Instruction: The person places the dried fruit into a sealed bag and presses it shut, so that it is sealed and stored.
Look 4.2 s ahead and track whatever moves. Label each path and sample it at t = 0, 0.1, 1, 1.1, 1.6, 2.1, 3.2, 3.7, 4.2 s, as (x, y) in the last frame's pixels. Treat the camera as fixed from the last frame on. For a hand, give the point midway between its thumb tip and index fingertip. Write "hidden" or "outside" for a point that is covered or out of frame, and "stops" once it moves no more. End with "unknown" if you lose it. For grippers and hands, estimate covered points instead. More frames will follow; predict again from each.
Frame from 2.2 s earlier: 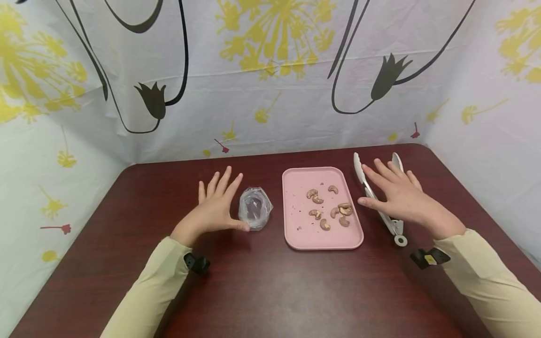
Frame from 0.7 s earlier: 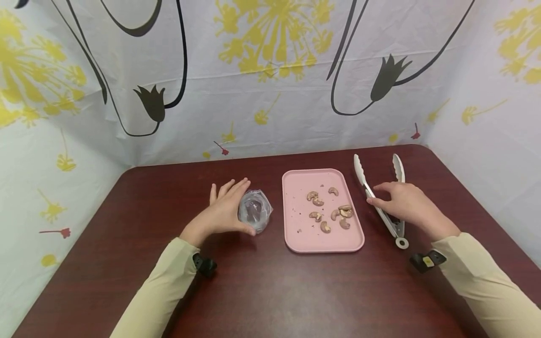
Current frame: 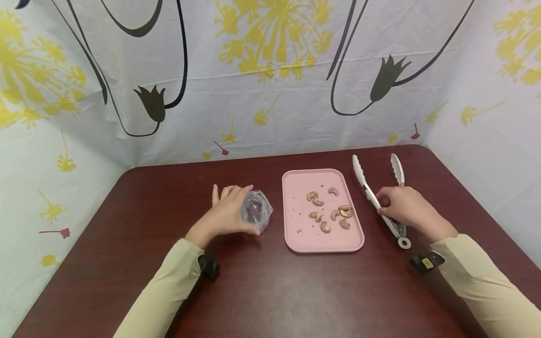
right hand: (382, 206) (384, 206) (391, 190) (392, 192) (389, 190) (390, 196) (387, 196) (384, 195) (377, 196)

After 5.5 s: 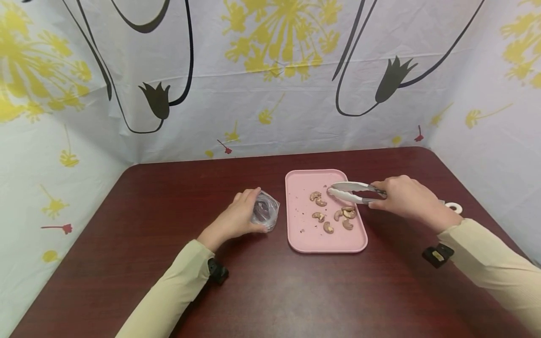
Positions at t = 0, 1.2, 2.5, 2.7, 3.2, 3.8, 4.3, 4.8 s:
white kitchen tongs: (382, 195) (340, 198) (320, 203) (325, 203) (344, 204) (364, 205) (374, 206) (372, 204)
cashew nut: (330, 191) (285, 194) (266, 211) stops
right hand: (374, 198) (335, 204) (317, 208) (320, 208) (337, 207) (356, 208) (369, 208) (371, 211)

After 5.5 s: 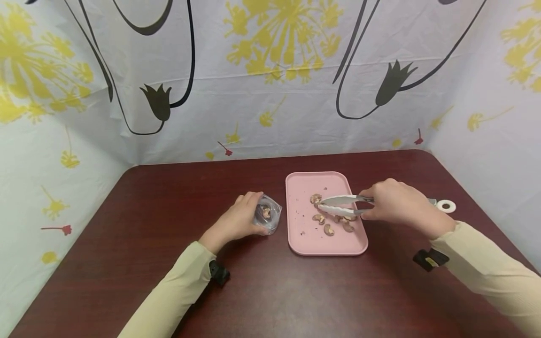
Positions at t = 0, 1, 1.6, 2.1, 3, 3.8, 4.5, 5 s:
white kitchen tongs: (370, 207) (342, 205) (319, 205) (311, 207) (340, 205) (359, 203) (368, 200) (365, 200)
cashew nut: (319, 204) (288, 202) (266, 205) hidden hidden hidden hidden hidden
right hand: (366, 212) (338, 212) (318, 213) (309, 211) (335, 209) (352, 208) (362, 204) (361, 204)

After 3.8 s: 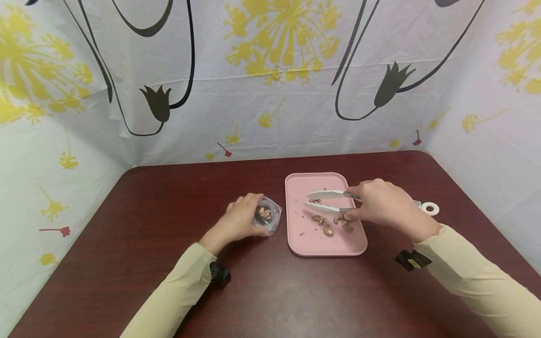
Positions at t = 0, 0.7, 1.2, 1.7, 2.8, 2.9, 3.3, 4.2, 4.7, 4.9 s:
white kitchen tongs: (358, 204) (367, 201) (364, 201) (365, 201) (350, 200) (348, 200) (335, 204) (325, 209) (338, 209) (345, 210)
cashew nut: (315, 200) (315, 200) (315, 200) (314, 198) (293, 197) (291, 198) (278, 204) (268, 219) hidden hidden
right hand: (351, 209) (361, 204) (360, 205) (360, 206) (344, 203) (342, 204) (331, 208) (320, 214) (333, 214) (340, 215)

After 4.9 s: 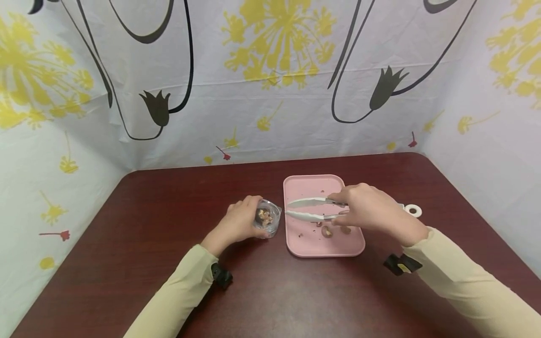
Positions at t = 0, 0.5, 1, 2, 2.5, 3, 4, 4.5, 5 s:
white kitchen tongs: (341, 210) (366, 212) (392, 217) (398, 213) (390, 207) (402, 211) (407, 222) (399, 221) (402, 219)
cashew nut: (345, 230) (345, 230) (345, 230) (345, 230) (345, 230) (345, 230) (345, 227) (340, 220) (340, 217)
right hand: (336, 215) (355, 219) (382, 220) (390, 220) (381, 213) (391, 219) (402, 229) (395, 228) (395, 226)

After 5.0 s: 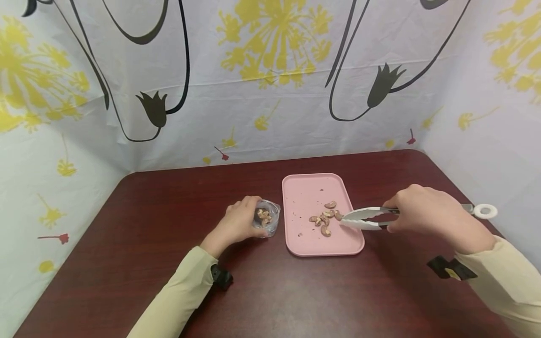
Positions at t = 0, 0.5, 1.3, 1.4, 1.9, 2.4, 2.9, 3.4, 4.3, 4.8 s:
white kitchen tongs: (400, 218) (399, 214) (393, 212) (393, 212) (392, 210) (387, 207) (380, 202) (361, 199) (319, 205) (310, 209)
cashew nut: (338, 216) (337, 214) (336, 213) (336, 214) (333, 213) (329, 210) (322, 203) (303, 196) (265, 207) (261, 214)
right hand: (393, 224) (394, 222) (390, 220) (390, 220) (388, 218) (380, 214) (375, 208) (351, 202) (313, 213) (307, 216)

